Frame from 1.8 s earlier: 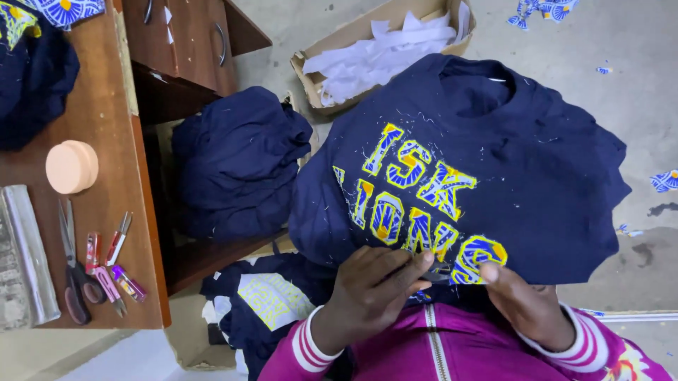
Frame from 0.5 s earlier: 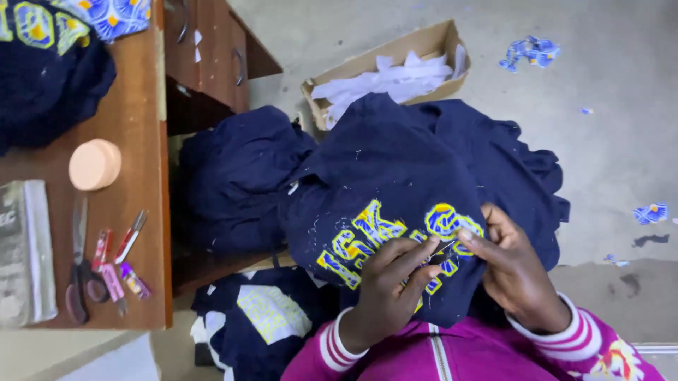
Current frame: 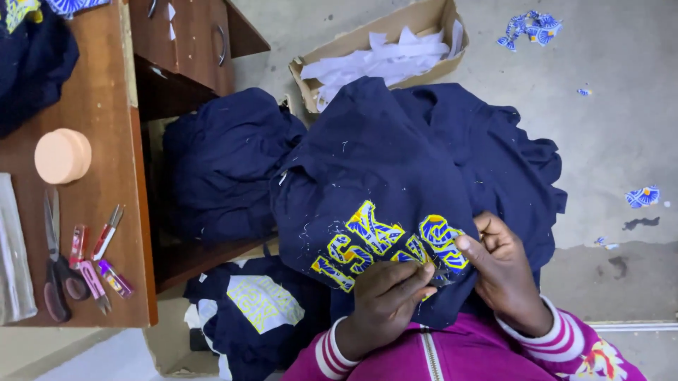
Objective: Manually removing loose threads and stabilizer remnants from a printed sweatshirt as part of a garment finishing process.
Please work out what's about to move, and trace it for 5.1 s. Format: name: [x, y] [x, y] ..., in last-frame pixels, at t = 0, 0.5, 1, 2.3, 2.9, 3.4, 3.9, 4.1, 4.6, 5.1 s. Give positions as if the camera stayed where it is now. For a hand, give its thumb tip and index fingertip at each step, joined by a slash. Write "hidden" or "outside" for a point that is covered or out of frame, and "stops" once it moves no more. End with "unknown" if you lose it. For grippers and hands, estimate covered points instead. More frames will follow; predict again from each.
navy ISK LIONS sweatshirt: [408, 196] [418, 193] stops
small metal thread snips: [438, 278] [445, 272] [453, 270] [452, 271] [454, 272] [458, 274] [450, 272] [438, 275] stops
left hand: [434, 285]/[430, 267] [439, 276]/[441, 264] [442, 272]/[445, 263] [438, 275]/[446, 266] [441, 277]/[449, 265] [442, 278]/[452, 266] [438, 280]/[443, 264] [429, 289]/[428, 264] [438, 287]/[434, 263] [435, 287]/[432, 263]
right hand: [461, 238]/[471, 244] [469, 236]/[459, 234] [463, 238]/[462, 239] [464, 243]/[472, 244] [462, 244]/[480, 250] [462, 242]/[483, 251] [466, 243]/[480, 251] [472, 245]/[475, 249] [469, 247]/[486, 258] [470, 246]/[487, 258]

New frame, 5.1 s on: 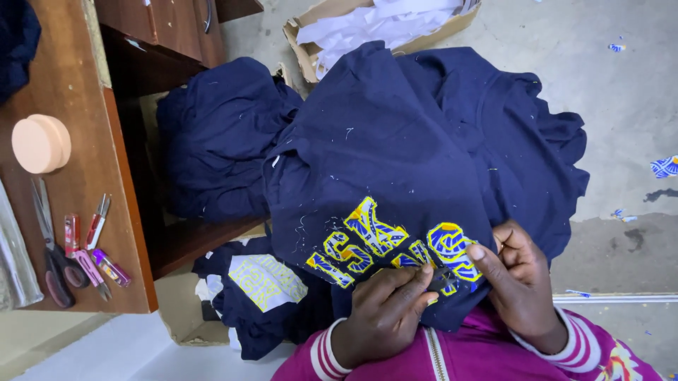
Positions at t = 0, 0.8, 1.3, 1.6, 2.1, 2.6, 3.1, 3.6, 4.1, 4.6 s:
small metal thread snips: [438, 280] [443, 277] [449, 278] [448, 271] [448, 261] [446, 261] [446, 261] [449, 261] [451, 259] [449, 280]
left hand: [432, 295]/[429, 271] [435, 288]/[434, 268] [444, 289]/[441, 264] [436, 284]/[444, 259] [423, 262]/[444, 254] [419, 253]/[440, 255] [422, 260]/[442, 254] [422, 257]/[444, 254] [430, 254]/[445, 255] [441, 291]/[441, 269]

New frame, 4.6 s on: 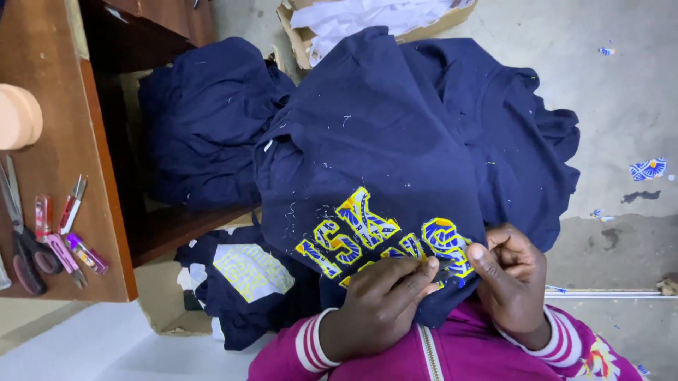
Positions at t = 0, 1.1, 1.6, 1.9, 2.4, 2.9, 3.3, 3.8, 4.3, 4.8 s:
small metal thread snips: [443, 273] [448, 270] [450, 267] [449, 265] [432, 261] [430, 261] [404, 243] [421, 249] [428, 248] [434, 249]
left hand: [434, 284]/[436, 262] [436, 276]/[438, 262] [443, 274]/[442, 257] [441, 273]/[441, 258] [424, 275]/[417, 257] [421, 273]/[414, 258] [401, 260]/[396, 235] [411, 263]/[409, 244] [410, 259]/[416, 244] [416, 260]/[422, 244]
right hand: [475, 246]/[485, 259] [472, 241]/[487, 255] [472, 240]/[488, 258] [472, 240]/[487, 257] [477, 241]/[486, 256] [472, 238]/[484, 247] [456, 252]/[444, 232] [453, 249]/[446, 238] [455, 248]/[449, 239] [459, 251]/[452, 242]

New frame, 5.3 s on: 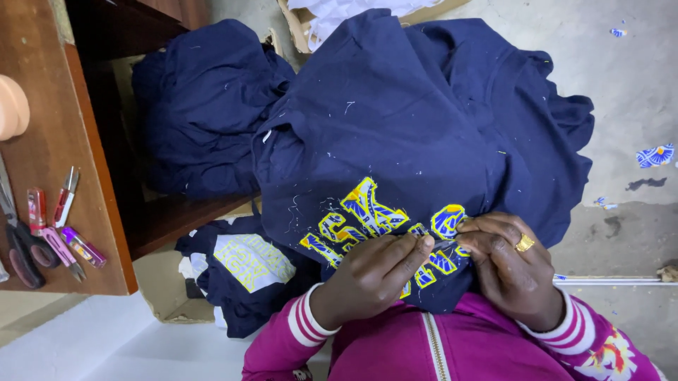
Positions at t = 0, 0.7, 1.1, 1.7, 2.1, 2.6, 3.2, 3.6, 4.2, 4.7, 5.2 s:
navy ISK LIONS sweatshirt: [415, 159] [416, 160] [417, 159] [421, 160] [423, 161] [423, 161] [423, 159] [424, 160] [424, 160] [428, 161] [434, 159]
small metal thread snips: [442, 246] [444, 248] [446, 246] [451, 246] [452, 247] [452, 248] [454, 247] [455, 246] [459, 243] [461, 244] [466, 240]
left hand: [421, 259]/[430, 240] [428, 258]/[435, 241] [424, 258]/[435, 240] [430, 257]/[442, 237] [432, 261]/[444, 240] [430, 265]/[443, 242] [442, 262]/[446, 244] [441, 268]/[444, 246] [450, 262]/[449, 242] [450, 264]/[453, 242] [455, 260]/[457, 241]
right hand: [472, 247]/[461, 237] [470, 247]/[463, 239] [476, 247]/[468, 241] [477, 245]/[469, 239] [477, 244]/[469, 239] [479, 245]/[471, 238] [478, 242]/[472, 237] [482, 240]/[474, 235] [482, 239]/[474, 235] [489, 237]/[481, 230] [491, 237]/[483, 230]

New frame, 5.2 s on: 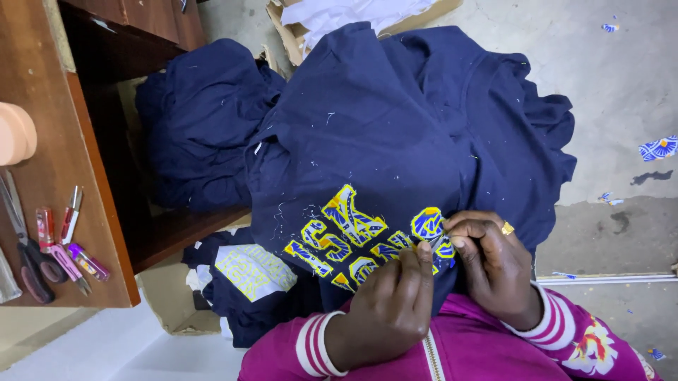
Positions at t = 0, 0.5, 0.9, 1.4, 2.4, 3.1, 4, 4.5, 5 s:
navy ISK LIONS sweatshirt: [403, 166] [402, 167] [404, 167] [404, 164] [414, 165] [410, 165] [410, 162] [406, 170] [393, 181]
small metal thread snips: [435, 243] [437, 243] [436, 245] [438, 244] [446, 233] [446, 230] [445, 229] [439, 238] [439, 282]
small blue patterned fabric scrap: hidden hidden hidden hidden [464, 231] [463, 233] [466, 229] [490, 222] hidden
left hand: [426, 263]/[425, 244] [428, 268]/[426, 247] [425, 264]/[425, 246] [432, 261]/[430, 242] [417, 236]/[443, 220] [414, 229]/[439, 221] [411, 223]/[440, 221] [412, 237]/[436, 235] [420, 284]/[432, 277]
right hand: [460, 240]/[455, 233] [465, 237]/[458, 233] [469, 242]/[462, 239] [469, 241]/[463, 240] [481, 233]/[472, 231] [479, 229]/[471, 228] [481, 225]/[470, 225] [502, 216]/[494, 219] [420, 195]/[441, 200]

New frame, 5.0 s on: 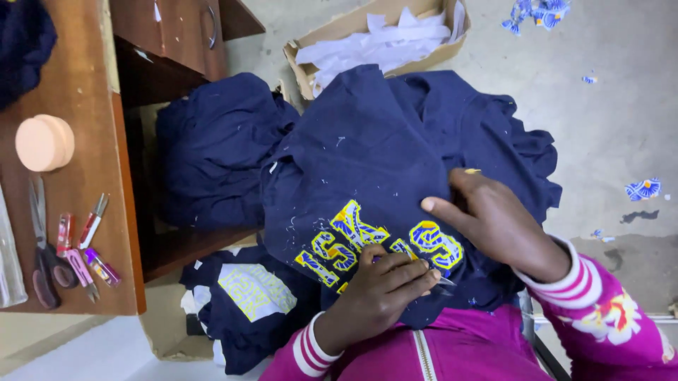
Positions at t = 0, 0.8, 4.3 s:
navy ISK LIONS sweatshirt: [403, 190] [498, 111] [456, 174]
small metal thread snips: [443, 282] [229, 289] [401, 264]
left hand: [426, 284]/[437, 277] [239, 300]/[228, 268] [403, 277]/[400, 266]
right hand: [426, 202]/[444, 208] [483, 202]/[452, 184] [409, 354]/[413, 300]

